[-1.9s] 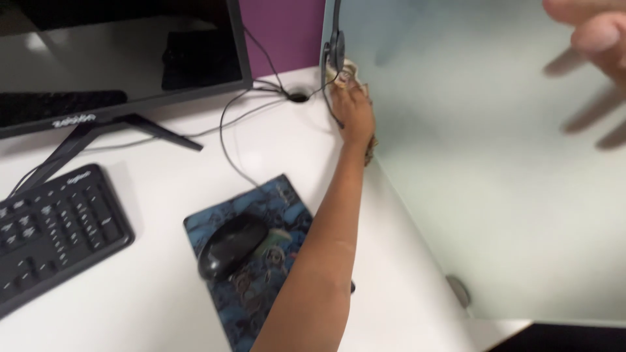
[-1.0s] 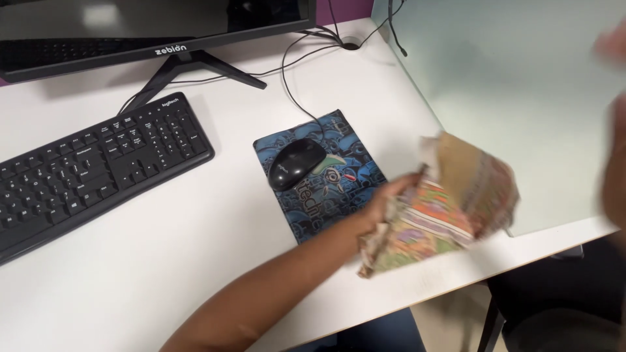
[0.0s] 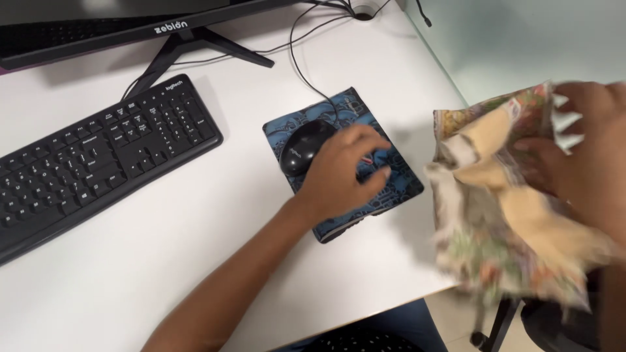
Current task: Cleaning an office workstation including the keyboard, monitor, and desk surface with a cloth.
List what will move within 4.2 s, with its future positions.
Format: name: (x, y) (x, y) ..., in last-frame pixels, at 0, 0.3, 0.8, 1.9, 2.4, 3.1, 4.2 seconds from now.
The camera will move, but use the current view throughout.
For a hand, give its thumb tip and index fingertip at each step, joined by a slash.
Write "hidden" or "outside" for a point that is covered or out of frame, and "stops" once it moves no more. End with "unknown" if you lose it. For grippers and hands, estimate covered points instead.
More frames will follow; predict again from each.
patterned cleaning cloth: (509, 196) (460, 164) (372, 77) (496, 209) (422, 84) (440, 108) (485, 223)
left hand: (382, 170)/(384, 149) (389, 210)/(386, 148) (398, 200)/(372, 133) (393, 188)/(368, 121) (289, 103)/(290, 99) (293, 104)/(298, 104) (337, 223)/(305, 134)
right hand: (509, 152)/(531, 114) (422, 175)/(420, 134) (348, 90)/(332, 70) (461, 207)/(468, 167) (391, 89)/(390, 60) (412, 107)/(414, 75) (454, 223)/(451, 180)

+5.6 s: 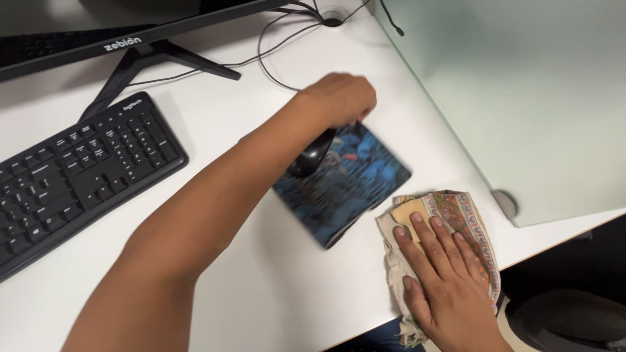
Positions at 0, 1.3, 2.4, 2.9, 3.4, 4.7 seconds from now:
patterned cleaning cloth: (438, 259) (242, 121) (273, 272) outside (224, 246) (140, 129)
black Logitech keyboard: (70, 184) (70, 184) (70, 184) outside (32, 175) outside
blue patterned mouse pad: (337, 178) (342, 114) (342, 114) (342, 114) (342, 114) hidden
black wired mouse: (311, 154) (325, 100) (325, 100) (325, 100) (325, 100) hidden
left hand: (351, 116)/(351, 119) (75, 224)/(81, 208) (96, 216)/(109, 195) outside outside outside
right hand: (409, 279)/(402, 230) (208, 128)/(208, 90) (223, 273)/(242, 212) outside (187, 252)/(188, 203) (84, 119)/(108, 71)

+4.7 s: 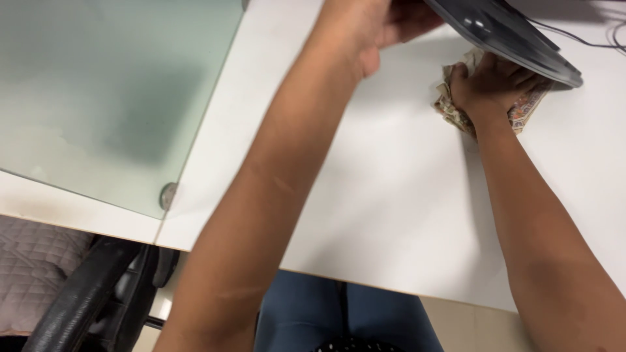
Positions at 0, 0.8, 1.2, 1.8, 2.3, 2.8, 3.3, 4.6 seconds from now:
patterned cleaning cloth: (489, 93) (374, 106) (295, 119) (313, 96) (362, 46) (353, 11) (270, 16) (261, 96)
black Logitech keyboard: (504, 34) (473, 34) (498, 101) (501, 122) (448, 134) stops
left hand: outside outside/(414, 0) (365, 63)/(384, 78) (417, 74)/(388, 89) (244, 79)/(233, 56) (251, 85)/(232, 61) (242, 77)/(224, 60) (154, 211)/(149, 167)
right hand: (455, 67)/(495, 35) (319, 98)/(337, 71) (267, 147)/(258, 109) (299, 91)/(322, 63) (328, 18)/(384, 11) outside (239, 17)/outside (224, 112)/(223, 82)

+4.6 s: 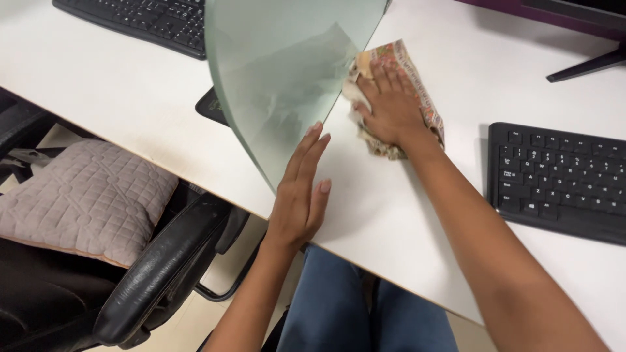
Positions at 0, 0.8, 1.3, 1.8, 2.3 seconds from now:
patterned cleaning cloth: (393, 98) (566, 324) (333, 224) (391, 246) (603, 308)
left hand: (327, 176)/(325, 137) (319, 169)/(312, 137) (277, 176)/(302, 158) (376, 209)/(377, 186) (551, 322)/(559, 257)
right hand: (356, 104)/(360, 77) (489, 335)/(530, 305) (300, 224)/(301, 204) (329, 267)/(348, 222) (573, 285)/(589, 261)

